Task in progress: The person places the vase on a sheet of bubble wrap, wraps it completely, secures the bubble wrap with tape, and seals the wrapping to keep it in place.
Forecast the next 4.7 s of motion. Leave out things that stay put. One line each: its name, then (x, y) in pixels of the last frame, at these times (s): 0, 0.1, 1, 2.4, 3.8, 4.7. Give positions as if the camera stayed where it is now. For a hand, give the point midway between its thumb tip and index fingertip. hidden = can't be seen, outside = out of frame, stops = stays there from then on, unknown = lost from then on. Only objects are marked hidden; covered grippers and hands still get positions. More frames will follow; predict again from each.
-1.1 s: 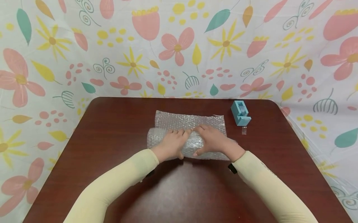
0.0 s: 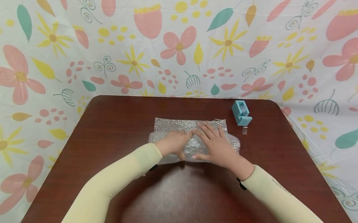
vase in clear bubble wrap: (193, 144) (193, 144) (193, 143) (194, 139) (193, 137) (193, 135)
left hand: (195, 146) (195, 146) (195, 143) (194, 141) (190, 121) (194, 130)
right hand: (200, 144) (200, 146) (202, 148) (201, 142) (201, 136) (201, 133)

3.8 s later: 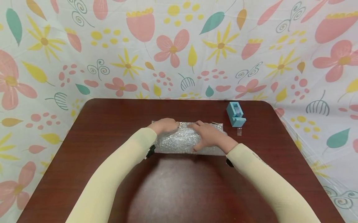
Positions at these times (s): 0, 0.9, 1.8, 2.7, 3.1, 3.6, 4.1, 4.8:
left hand: (185, 123) (188, 132) (188, 135) stops

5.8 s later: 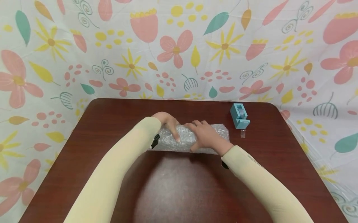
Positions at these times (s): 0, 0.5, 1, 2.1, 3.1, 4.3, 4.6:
vase in clear bubble wrap: (187, 138) (186, 134) (186, 134) (185, 132) (188, 131) stops
left hand: (187, 136) (190, 136) (188, 136) (189, 131) (189, 128) (189, 130) (189, 131)
right hand: (193, 138) (193, 133) (192, 131) (192, 127) (198, 134) stops

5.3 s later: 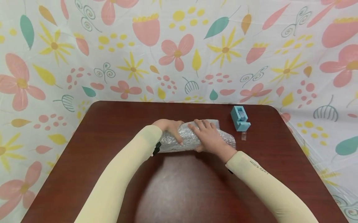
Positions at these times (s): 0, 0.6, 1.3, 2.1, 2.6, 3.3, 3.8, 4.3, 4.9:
right hand: (197, 137) (197, 137) (197, 137) (196, 136) (196, 135) (196, 132) (195, 131) (194, 130) (193, 137)

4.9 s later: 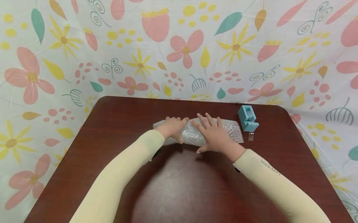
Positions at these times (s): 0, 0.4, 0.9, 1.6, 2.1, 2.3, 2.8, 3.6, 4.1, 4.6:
vase in clear bubble wrap: (196, 132) (196, 131) (195, 131) (195, 130) (193, 135) (192, 138) (193, 141) (191, 141) (192, 139) (191, 137)
left hand: (192, 129) (192, 129) (192, 128) (192, 128) (190, 132) (190, 135) (192, 137) (196, 142) (197, 141) (199, 139)
right hand: (200, 136) (199, 137) (200, 135) (200, 133) (199, 136) (199, 137) (201, 138) (208, 132) (215, 129) (205, 126)

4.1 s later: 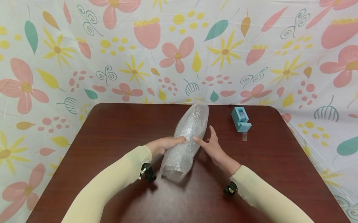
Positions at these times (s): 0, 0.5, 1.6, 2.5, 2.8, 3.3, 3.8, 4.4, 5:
left hand: (192, 143) (194, 141) (193, 141) (189, 120) (196, 125) (197, 129) stops
right hand: (209, 131) (198, 128) (194, 131) (197, 133) (198, 133) (198, 133) (206, 132) (237, 128) (257, 127)

